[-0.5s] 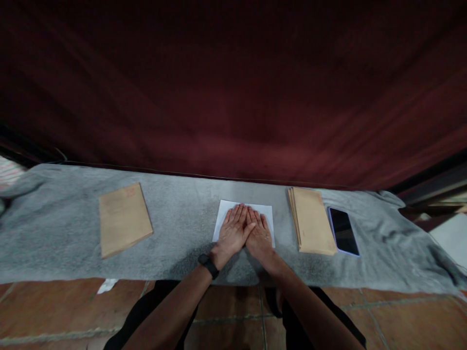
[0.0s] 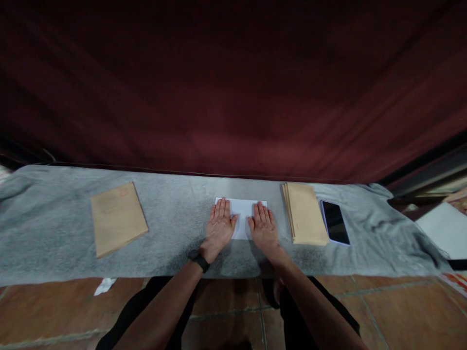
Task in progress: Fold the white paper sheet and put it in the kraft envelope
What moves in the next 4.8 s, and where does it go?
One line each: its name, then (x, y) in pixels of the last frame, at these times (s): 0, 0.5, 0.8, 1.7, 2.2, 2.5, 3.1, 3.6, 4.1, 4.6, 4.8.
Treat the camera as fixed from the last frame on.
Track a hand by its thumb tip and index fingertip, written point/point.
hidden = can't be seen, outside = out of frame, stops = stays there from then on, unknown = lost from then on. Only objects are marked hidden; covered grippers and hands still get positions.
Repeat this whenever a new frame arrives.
white paper sheet: (241, 219) (241, 219) (241, 219) (241, 219) (241, 219) (241, 219) (241, 219) (241, 219) (241, 220) (260, 198) (247, 209)
left hand: (235, 216)/(228, 202) (232, 216)/(225, 202) (236, 216)/(236, 202) (228, 215)/(221, 202) (238, 220)/(238, 207) (228, 217)/(224, 203) (238, 225)/(240, 210) (219, 223)/(215, 209) (219, 219)/(211, 208) (224, 208)/(224, 205) (227, 211)/(226, 205)
right hand: (251, 219)/(255, 206) (255, 218)/(262, 206) (244, 218)/(244, 206) (259, 217)/(266, 205) (248, 220)/(249, 207) (254, 219)/(260, 205) (245, 229)/(246, 213) (257, 228)/(263, 213) (233, 243)/(241, 219) (271, 204)/(261, 199) (263, 207)/(257, 205)

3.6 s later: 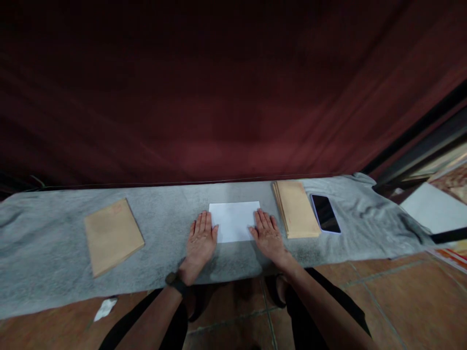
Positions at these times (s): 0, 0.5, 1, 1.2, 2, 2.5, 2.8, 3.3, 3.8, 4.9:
white paper sheet: (235, 222) (236, 223) (250, 198) (239, 211) (238, 230) (238, 229) (236, 229) (236, 231) (236, 231) (236, 221)
left hand: (215, 228)/(209, 215) (214, 224)/(206, 214) (216, 213)/(218, 210) (220, 215)/(218, 210) (228, 240)/(215, 218) (224, 242)/(226, 231) (223, 240)/(223, 232) (246, 233)/(248, 218) (212, 237)/(225, 225) (223, 224)/(221, 232)
right hand: (252, 229)/(256, 213) (230, 245)/(236, 221) (260, 203)/(251, 199) (253, 207)/(248, 206) (229, 232)/(226, 220) (253, 219)/(249, 207) (260, 249)/(243, 236) (260, 253)/(240, 247) (257, 252)/(246, 249) (254, 223)/(254, 227)

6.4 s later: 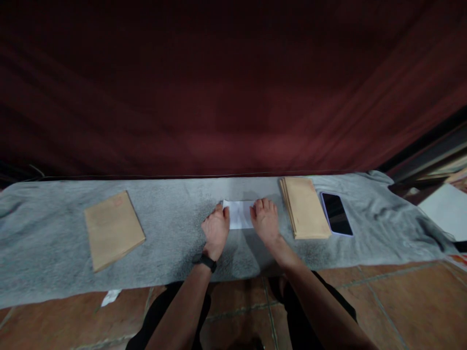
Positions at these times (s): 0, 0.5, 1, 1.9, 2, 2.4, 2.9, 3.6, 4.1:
left hand: (226, 210)/(221, 210) (226, 209)/(219, 209) (250, 218)/(245, 205) (230, 217)/(224, 203) (229, 217)/(225, 203) (231, 215)/(225, 202) (243, 221)/(237, 206) (234, 219)/(228, 205) (234, 220)/(228, 205)
right hand: (252, 208)/(255, 206) (239, 221)/(241, 207) (246, 224)/(243, 207) (251, 217)/(253, 203) (241, 219)/(241, 205) (246, 217)/(248, 203) (249, 218)/(250, 204) (256, 220)/(259, 204) (247, 226)/(252, 209)

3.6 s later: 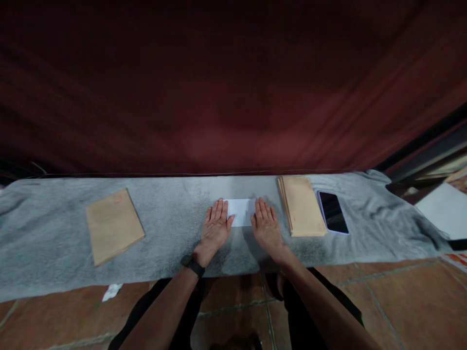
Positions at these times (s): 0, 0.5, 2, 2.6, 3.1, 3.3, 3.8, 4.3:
white paper sheet: (237, 213) (237, 213) (245, 198) (237, 216) stops
left hand: (231, 217)/(226, 203) (232, 218)/(226, 203) (226, 207)/(222, 198) (219, 215)/(217, 193) (250, 233)/(246, 215) (247, 233)/(246, 215) (240, 235)/(242, 216) (233, 233)/(233, 215)
right hand: (253, 218)/(256, 202) (244, 224)/(249, 207) (252, 202)/(241, 198) (255, 216)/(255, 219) (259, 220)/(260, 223) (251, 216)/(253, 209) (237, 225)/(237, 211) (243, 227)/(244, 210)

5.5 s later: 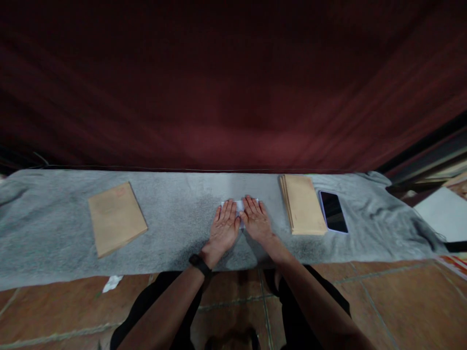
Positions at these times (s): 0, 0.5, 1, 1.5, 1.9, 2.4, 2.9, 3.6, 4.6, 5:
white paper sheet: (239, 213) (239, 213) (241, 221) (242, 223) (231, 220) (198, 225) (193, 227) stops
left hand: (236, 220)/(236, 204) (233, 216)/(232, 202) (235, 220)/(235, 208) (233, 219)/(230, 206) (219, 218)/(218, 203) (203, 218)/(199, 206) (194, 224)/(194, 208) (176, 224)/(168, 212) (190, 225)/(189, 209) (184, 225)/(180, 211)
right hand: (242, 214)/(243, 201) (249, 205)/(247, 199) (249, 212)/(247, 206) (249, 213)/(248, 207) (239, 206)/(235, 207) (205, 207)/(203, 208) (190, 235)/(197, 216) (214, 227)/(217, 211) (203, 239)/(205, 220) (210, 235)/(214, 216)

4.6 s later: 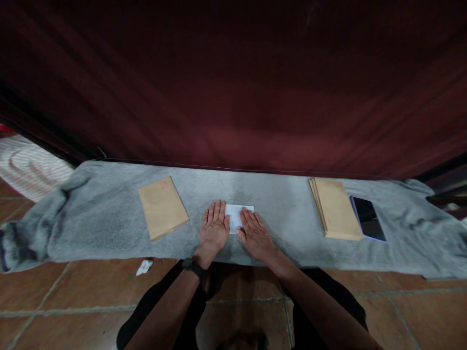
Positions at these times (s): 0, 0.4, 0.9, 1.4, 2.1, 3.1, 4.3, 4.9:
left hand: (226, 218)/(224, 204) (221, 218)/(216, 204) (222, 219)/(217, 203) (237, 235)/(237, 218) (236, 236)/(237, 218) (220, 229)/(226, 225) (213, 210)/(212, 213) (212, 214)/(216, 216)
right hand: (238, 232)/(240, 214) (244, 229)/(248, 212) (248, 229)/(250, 212) (244, 243)/(245, 222) (240, 253)/(243, 230) (247, 233)/(241, 223) (251, 214)/(250, 209) (255, 219)/(248, 218)

